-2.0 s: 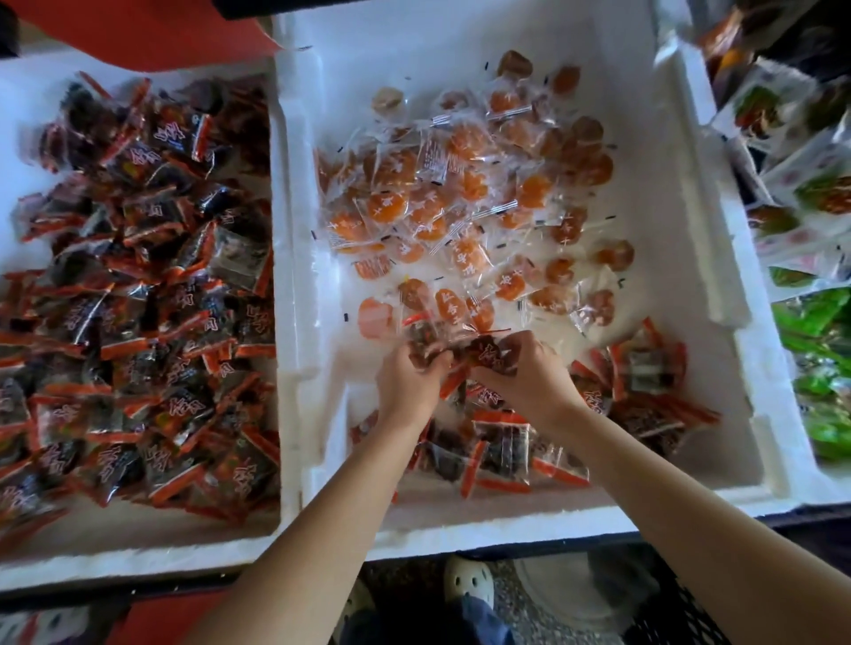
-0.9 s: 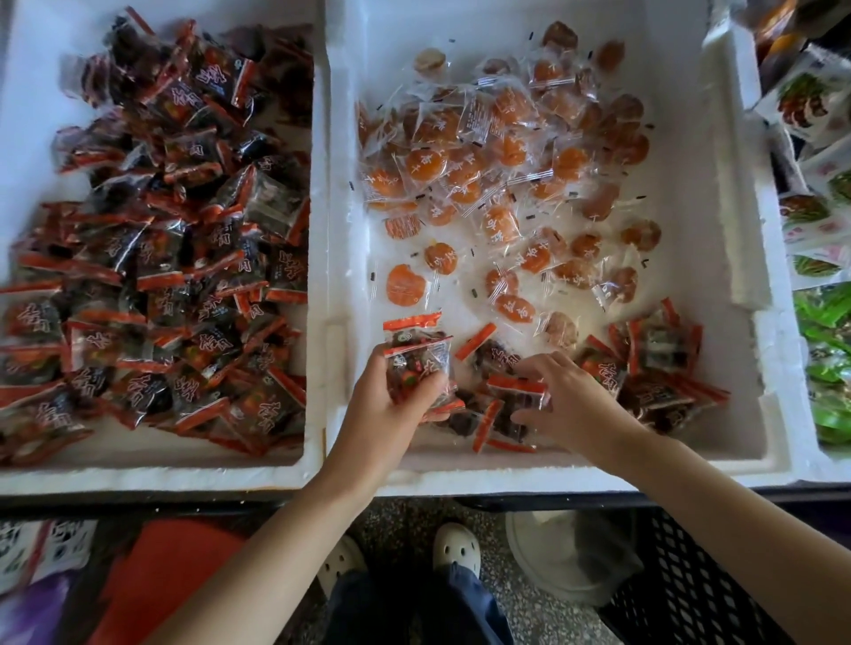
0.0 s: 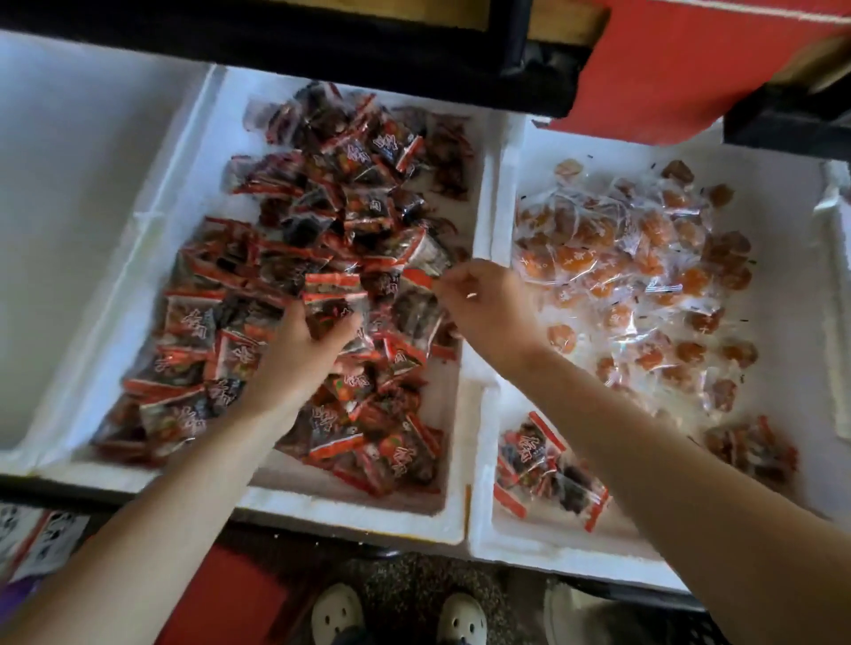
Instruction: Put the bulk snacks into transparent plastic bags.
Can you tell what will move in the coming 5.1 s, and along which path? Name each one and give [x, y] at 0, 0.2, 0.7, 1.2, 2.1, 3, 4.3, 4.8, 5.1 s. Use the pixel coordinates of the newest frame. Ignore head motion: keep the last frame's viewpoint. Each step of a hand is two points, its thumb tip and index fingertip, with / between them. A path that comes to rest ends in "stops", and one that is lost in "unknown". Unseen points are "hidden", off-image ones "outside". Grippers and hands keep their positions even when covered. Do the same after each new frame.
bunch of red-edged dark snack packets: [335, 313] [289, 237] [313, 230] [313, 230] [313, 230] [313, 230] hidden hidden hidden
red-edged dark snack packet: [418, 314] [365, 231] hidden hidden hidden hidden hidden hidden hidden
bunch of red-edged dark snack packets: [527, 450] [527, 450] [527, 450] [542, 451] [567, 432] [359, 324] [413, 277] stops
red-edged dark snack packet: [577, 489] [577, 489] [577, 489] [577, 489] [577, 489] [428, 305] hidden hidden hidden
bunch of red-edged dark snack packets: hidden hidden hidden hidden hidden [532, 476] [524, 470] [671, 486] [659, 485]
left hand: [355, 316]/[345, 300] [309, 250]/[310, 242] [540, 415]/[553, 385] [542, 454]/[527, 415] [594, 426]/[574, 408] [373, 319]/[368, 314] [551, 488]/[529, 432] [644, 442]/[656, 445] [682, 482]/[664, 457]
right hand: [441, 283]/[435, 294] [386, 221]/[393, 215] [642, 442]/[636, 406] [601, 428]/[600, 429] [604, 424]/[605, 407] [437, 298]/[454, 270] [691, 486]/[688, 449] [694, 457]/[714, 464] [698, 444]/[706, 441]

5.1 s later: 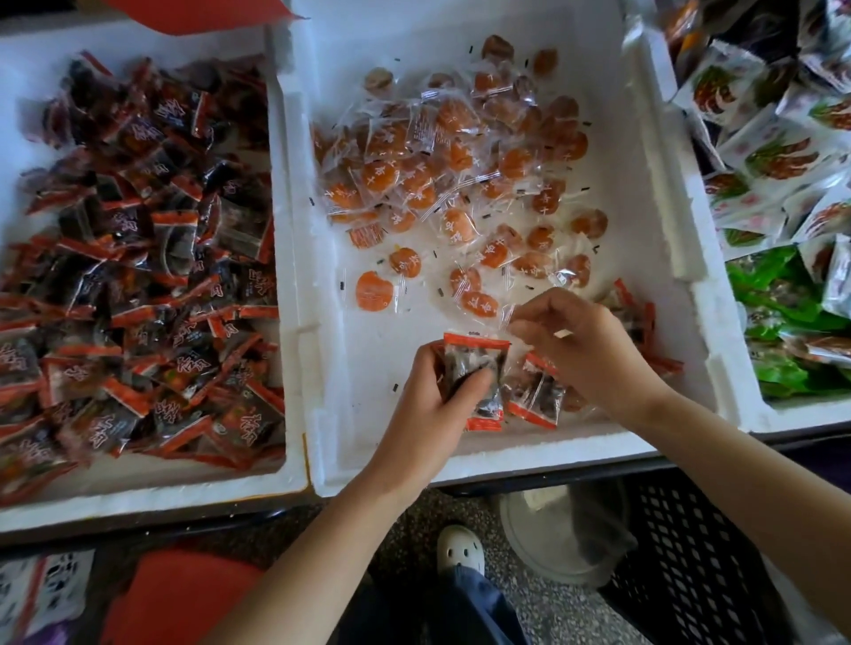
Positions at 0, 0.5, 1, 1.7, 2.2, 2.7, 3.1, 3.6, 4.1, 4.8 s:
bunch of red-edged dark snack packets: [475, 379] [436, 380] [492, 390] [501, 359] [412, 355] [53, 280] [111, 227] hidden hidden hidden
red-edged dark snack packet: [537, 394] [534, 388] [518, 390] [533, 362] [441, 353] [65, 267] hidden hidden hidden hidden
red-edged dark snack packet: [628, 317] [628, 317] [628, 317] [603, 326] [493, 327] [140, 253] hidden hidden hidden hidden
bunch of red-edged dark snack packets: hidden hidden hidden hidden [605, 315] [605, 315] [605, 315] [605, 315] [588, 310] [642, 326]
red-edged dark snack packet: hidden hidden hidden hidden hidden hidden [604, 377] [604, 377] [612, 383] [661, 383]
left hand: [488, 370]/[478, 351] [449, 370]/[440, 356] [516, 350]/[508, 360] [534, 358]/[508, 336] [434, 346]/[412, 324] [62, 248]/[59, 252] [117, 230]/[83, 188] [545, 313]/[556, 289] [592, 310]/[578, 289] [646, 319]/[638, 306]
right hand: [507, 327]/[510, 323] [525, 404]/[534, 352] [522, 395]/[524, 358] [588, 347]/[609, 291] [486, 307]/[496, 302] [140, 220]/[161, 210] [205, 263]/[193, 221] [628, 374]/[629, 341] [610, 363]/[601, 350] [670, 309]/[636, 308]

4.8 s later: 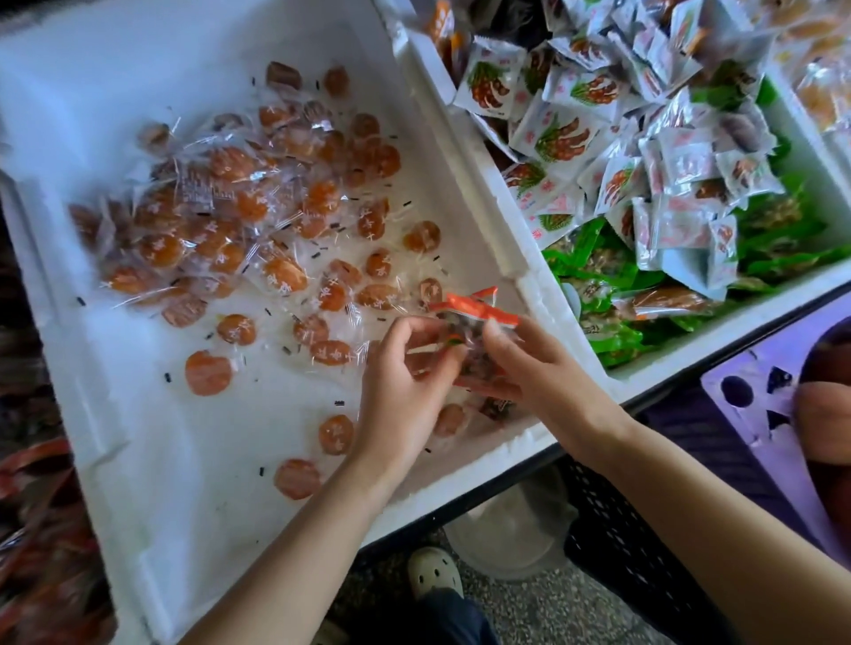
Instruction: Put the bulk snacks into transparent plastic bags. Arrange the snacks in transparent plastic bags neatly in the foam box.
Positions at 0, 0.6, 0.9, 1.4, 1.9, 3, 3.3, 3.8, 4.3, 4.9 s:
bunch of red-edged dark snack packets: [476, 340] [611, 349] [592, 348] [575, 344] [471, 387] outside stops
red-edged dark snack packet: [495, 403] [503, 381] [487, 380] [495, 378] [301, 371] outside stops
apricot in clear wrapper: [296, 479] [296, 479] [296, 479] [296, 479] [296, 479] [296, 479] [285, 462] [264, 434] [323, 428] [123, 489]
left hand: [466, 340]/[456, 328] [520, 401]/[504, 363] [494, 391]/[487, 379] [526, 398]/[497, 394] [331, 363]/[324, 349] [34, 487]/[20, 447] [308, 459]/[295, 406] [283, 430]/[266, 436] [334, 399]/[353, 403] [157, 489]/[163, 448]
right hand: [480, 327]/[465, 325] [597, 336]/[609, 321] [586, 339]/[589, 318] [566, 342]/[565, 323] [443, 390]/[447, 379] [273, 424]/[266, 369] [369, 458]/[381, 355] [414, 381]/[413, 319] [314, 402]/[323, 397] [333, 458]/[328, 402]

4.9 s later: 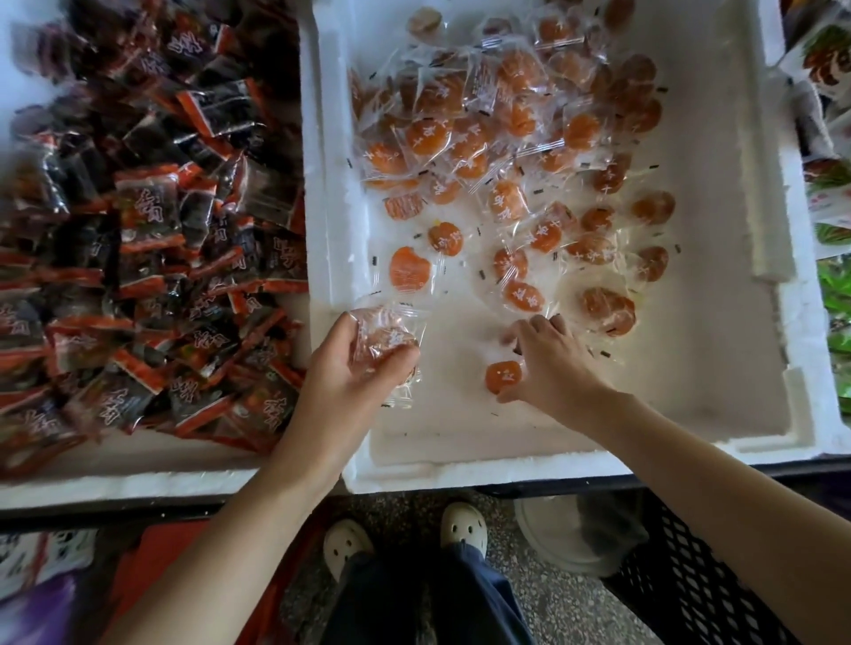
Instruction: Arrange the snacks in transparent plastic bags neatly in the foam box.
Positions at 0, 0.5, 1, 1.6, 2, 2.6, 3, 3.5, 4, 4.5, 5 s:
apricot in clear wrapper: [503, 378] [404, 396] stops
apricot in clear wrapper: hidden hidden hidden hidden [414, 398] [452, 392] [460, 394] [459, 399] [457, 395] [460, 394] hidden
apricot in clear wrapper: [386, 340] [283, 348] [280, 366] [354, 384] [399, 399] [354, 355] [356, 358] [421, 361] [504, 380] [495, 394] [499, 395]
left hand: [427, 351]/[411, 319] [323, 352]/[311, 316] [322, 375]/[309, 344] [395, 375]/[372, 349] [447, 416]/[418, 389] [374, 358]/[370, 340] [378, 361]/[374, 346] [437, 377]/[439, 347] [462, 387]/[468, 335] [480, 386]/[486, 333] [493, 408]/[508, 347]
right hand: [493, 389]/[500, 337] [399, 376]/[396, 372] [398, 386]/[396, 379] [391, 367]/[389, 343] [419, 397]/[435, 375] [445, 370]/[457, 359] [464, 368]/[461, 360] [464, 336]/[456, 317] [501, 363]/[500, 353] [535, 358]/[533, 323] [552, 386]/[537, 334]

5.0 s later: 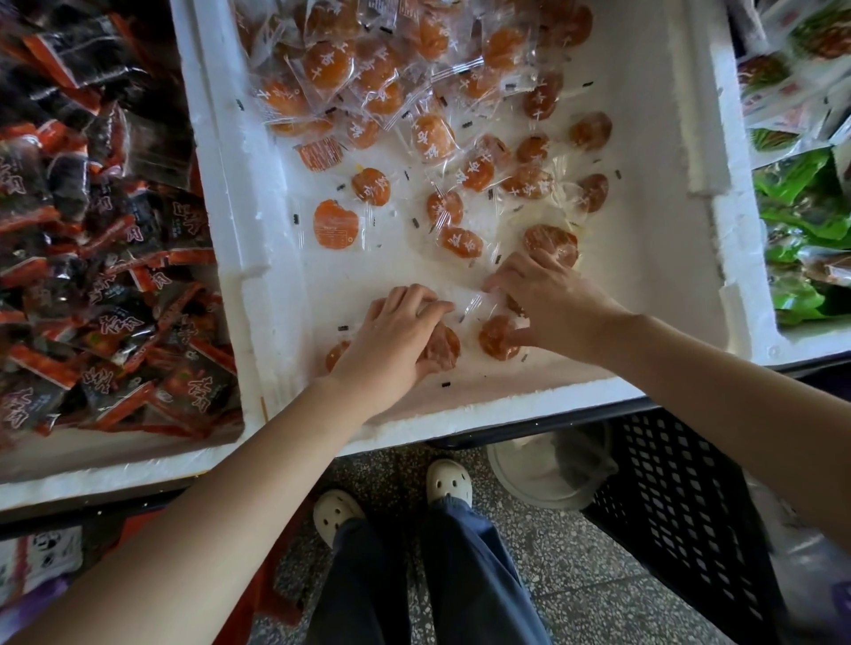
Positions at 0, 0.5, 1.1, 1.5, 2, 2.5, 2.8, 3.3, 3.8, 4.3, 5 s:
brownish apricot in clear wrapper: hidden [554, 272] [552, 322] stops
apricot in clear wrapper: [551, 245] [551, 245] [551, 245] [551, 245] [551, 245] [555, 223] [599, 207] [595, 313] stops
oval apricot in clear wrapper: [460, 242] [460, 242] [460, 242] [460, 242] [460, 242] [467, 247] [458, 234] [506, 255] [604, 277] [639, 316] [631, 303]
left hand: [441, 362]/[452, 297] [495, 327]/[463, 282] [489, 308]/[501, 298] [499, 303]/[501, 298] [498, 304]/[498, 279] [475, 271]/[475, 224] [479, 244]/[463, 212] [517, 260]/[533, 227] [616, 288]/[604, 248] [577, 317]/[587, 278] [532, 200]/[534, 145]
right hand: [499, 332]/[481, 281] [573, 239]/[558, 236] [540, 287]/[526, 292] [534, 291]/[518, 291] [538, 294]/[538, 281] [555, 242]/[553, 218] [618, 170]/[607, 179] [570, 288]/[572, 289] [615, 263]/[607, 246] [636, 278]/[618, 276] [575, 218]/[586, 146]

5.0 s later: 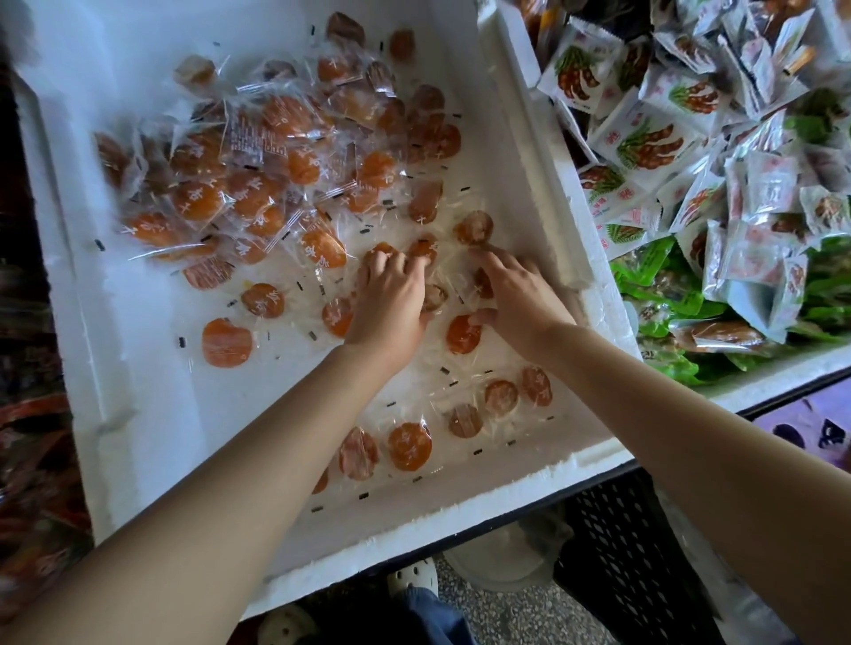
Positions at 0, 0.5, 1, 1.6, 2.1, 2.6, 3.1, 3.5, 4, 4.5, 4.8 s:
large flat apricot in clear wrapper: [226, 343] [226, 343] [226, 343] [226, 343] [226, 343] [226, 343] [226, 343] [226, 343] [236, 340] [284, 371] [288, 392]
bunch of apricots in clear wrappers: [425, 298] [377, 271] [333, 316] [308, 363] [272, 394] [177, 425] [25, 457] outside outside outside outside
round apricot in clear wrapper: [463, 334] [463, 334] [462, 335] [462, 336] [346, 383] [224, 400] [100, 425] outside outside outside [26, 376]
small apricot in clear wrapper: hidden hidden hidden [337, 313] [337, 313] [327, 329] [226, 396] [178, 432] [139, 444] stops
left hand: [429, 296]/[424, 246] [418, 275]/[376, 257] [393, 287]/[399, 323] [343, 342]/[328, 326] [316, 358]/[337, 344] [272, 391]/[243, 365] [173, 411]/[139, 378] [80, 430]/[55, 402] [65, 408]/[54, 368] [78, 384]/[71, 334] [101, 379]/[99, 321]
right hand: [473, 309]/[472, 243] [499, 218]/[505, 232] [394, 321]/[374, 290] [461, 349]/[467, 292] [346, 356]/[337, 342] [332, 311]/[329, 258] [257, 365]/[264, 353] [224, 399]/[247, 370] [234, 335]/[208, 294] [282, 358]/[289, 349] [289, 385]/[295, 368]

